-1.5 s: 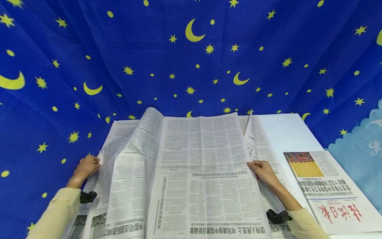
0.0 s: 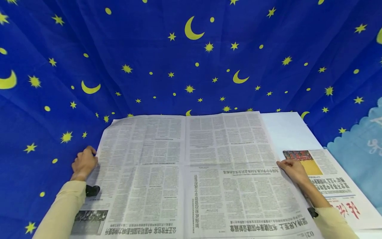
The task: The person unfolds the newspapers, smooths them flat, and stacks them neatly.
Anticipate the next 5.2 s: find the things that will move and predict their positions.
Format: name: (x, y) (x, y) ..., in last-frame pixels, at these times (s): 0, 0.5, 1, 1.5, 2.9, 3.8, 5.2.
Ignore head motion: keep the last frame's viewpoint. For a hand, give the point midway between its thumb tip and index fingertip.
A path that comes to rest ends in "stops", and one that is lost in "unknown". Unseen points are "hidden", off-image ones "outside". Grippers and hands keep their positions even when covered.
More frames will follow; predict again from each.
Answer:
left hand: (93, 156) (95, 158) (95, 159) (98, 157) (144, 148) (221, 159) (259, 177)
right hand: (277, 165) (276, 164) (277, 164) (278, 165) (277, 167) (291, 180) (313, 196)

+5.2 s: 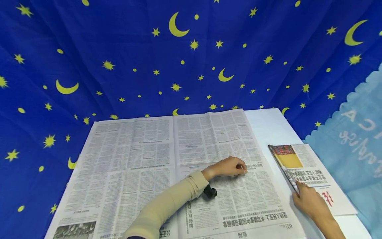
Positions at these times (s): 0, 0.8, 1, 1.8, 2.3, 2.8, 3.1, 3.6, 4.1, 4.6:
newspaper with red masthead and color pictures: (308, 177) (279, 178) (272, 178) (258, 184) (251, 185) (246, 185) (234, 183) (213, 181) (198, 176) (191, 172)
left hand: (246, 173) (246, 170) (244, 162) (231, 150) (226, 151) (220, 151) (213, 149) (193, 148) (176, 146) (171, 144)
right hand: (295, 187) (271, 190) (264, 192) (243, 196) (235, 198) (227, 198) (221, 194) (216, 180) (212, 173) (206, 171)

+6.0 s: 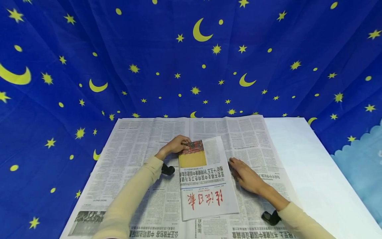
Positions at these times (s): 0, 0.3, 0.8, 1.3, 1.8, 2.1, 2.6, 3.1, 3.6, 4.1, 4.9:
newspaper with red masthead and color pictures: (205, 175) (206, 175) (207, 179) (208, 179) (204, 179) (197, 184) (190, 184) (192, 184) stops
left hand: (189, 147) (191, 147) (199, 146) (207, 146) (185, 144) (171, 150) (148, 148) (146, 155) (149, 158) (151, 163) (152, 165)
right hand: (229, 167) (224, 171) (224, 176) (224, 175) (222, 175) (226, 176) (230, 178) (234, 180) (236, 181) (239, 173) (233, 176)

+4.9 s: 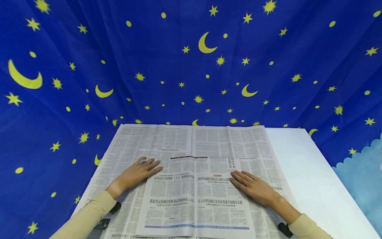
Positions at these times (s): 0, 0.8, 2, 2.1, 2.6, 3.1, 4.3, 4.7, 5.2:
newspaper with red masthead and color pictures: (195, 193) (194, 193) (193, 192) (193, 191) (195, 189) (198, 187) (200, 175) (199, 172) (200, 171)
right hand: (234, 185) (235, 184) (237, 179) (239, 178) (237, 178) (236, 174) (244, 156) (242, 158) (241, 162)

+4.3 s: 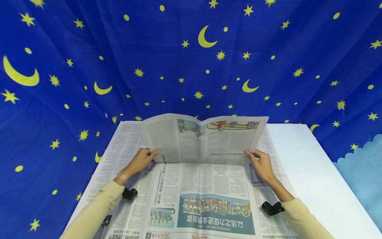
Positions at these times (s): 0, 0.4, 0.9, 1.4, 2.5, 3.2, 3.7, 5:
left hand: (158, 154) (160, 154) (161, 154) (155, 158) (155, 162) (158, 162) (186, 160) (233, 154)
right hand: (244, 152) (243, 155) (242, 158) (243, 161) (243, 164) (249, 174) (245, 174) (243, 172)

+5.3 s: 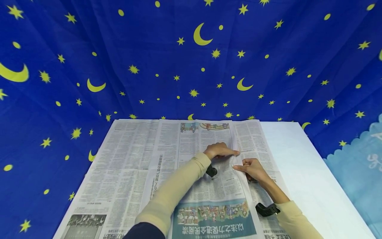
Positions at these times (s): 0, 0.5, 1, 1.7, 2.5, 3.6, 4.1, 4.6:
newspaper with red masthead and color pictures: (199, 177) (198, 177) (198, 176) (202, 176) (200, 174) (199, 174) (193, 174) (189, 174)
left hand: (230, 155) (228, 155) (226, 153) (206, 148) (178, 147) (153, 154) (140, 151) (133, 150)
right hand: (239, 169) (239, 169) (239, 168) (241, 168) (244, 168) (246, 168) stops

